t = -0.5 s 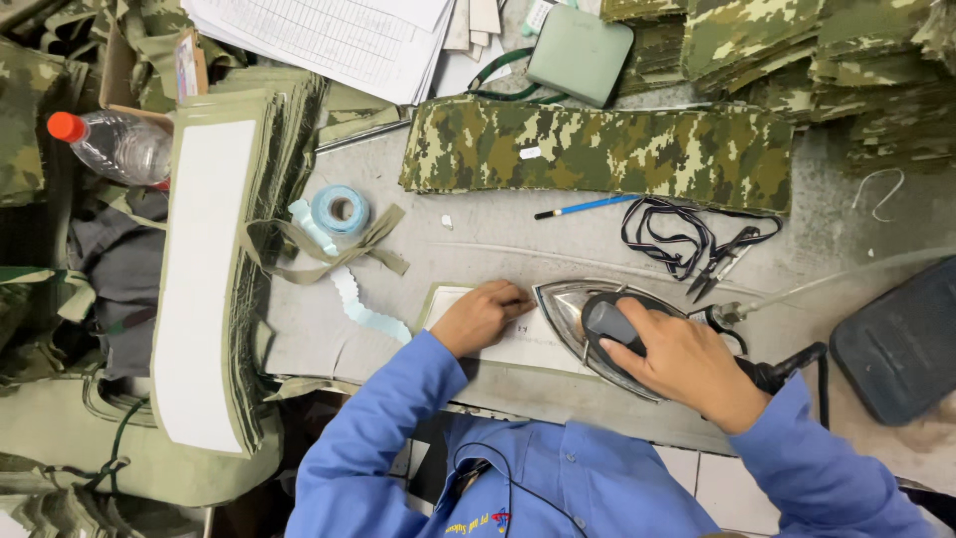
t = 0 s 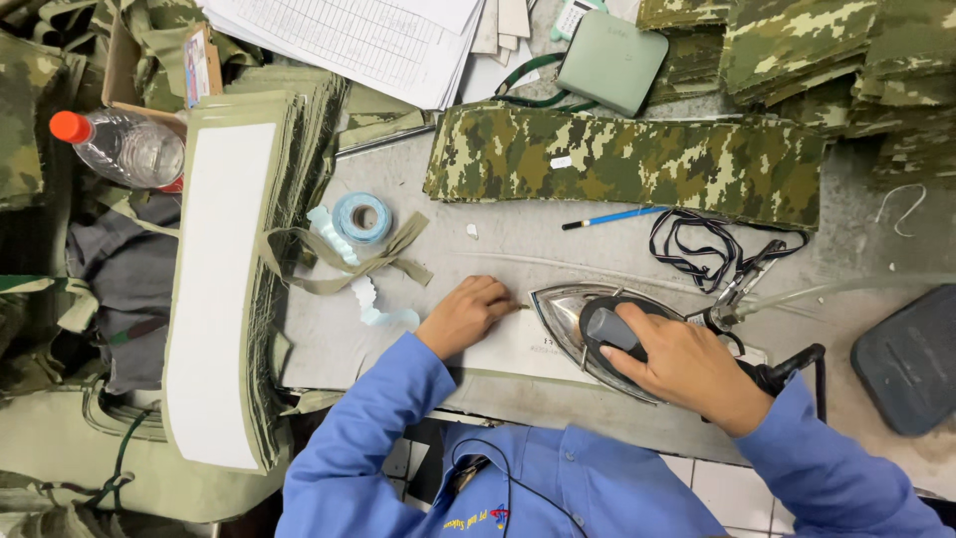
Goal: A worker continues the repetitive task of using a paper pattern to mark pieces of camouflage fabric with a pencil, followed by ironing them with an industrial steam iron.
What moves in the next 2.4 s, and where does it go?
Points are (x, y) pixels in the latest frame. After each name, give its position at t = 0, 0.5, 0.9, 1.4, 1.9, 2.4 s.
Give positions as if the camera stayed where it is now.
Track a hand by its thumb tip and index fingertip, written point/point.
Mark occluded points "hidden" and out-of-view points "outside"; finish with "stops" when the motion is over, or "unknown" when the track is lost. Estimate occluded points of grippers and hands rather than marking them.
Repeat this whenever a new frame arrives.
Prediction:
industrial steam iron: (612, 338) (589, 342) (767, 390) (927, 388) stops
light blue label strip: (364, 291) (364, 291) (364, 291) (364, 291) (381, 311) (407, 280)
left hand: (508, 311)/(510, 310) (444, 344)/(446, 330) (514, 393)/(515, 386) (576, 393)/(571, 386) (396, 355)/(382, 351) (413, 318)/(402, 308)
right hand: (610, 351)/(617, 318) (577, 361)/(585, 327) (787, 368)/(813, 342) (881, 521)/(914, 419) unknown

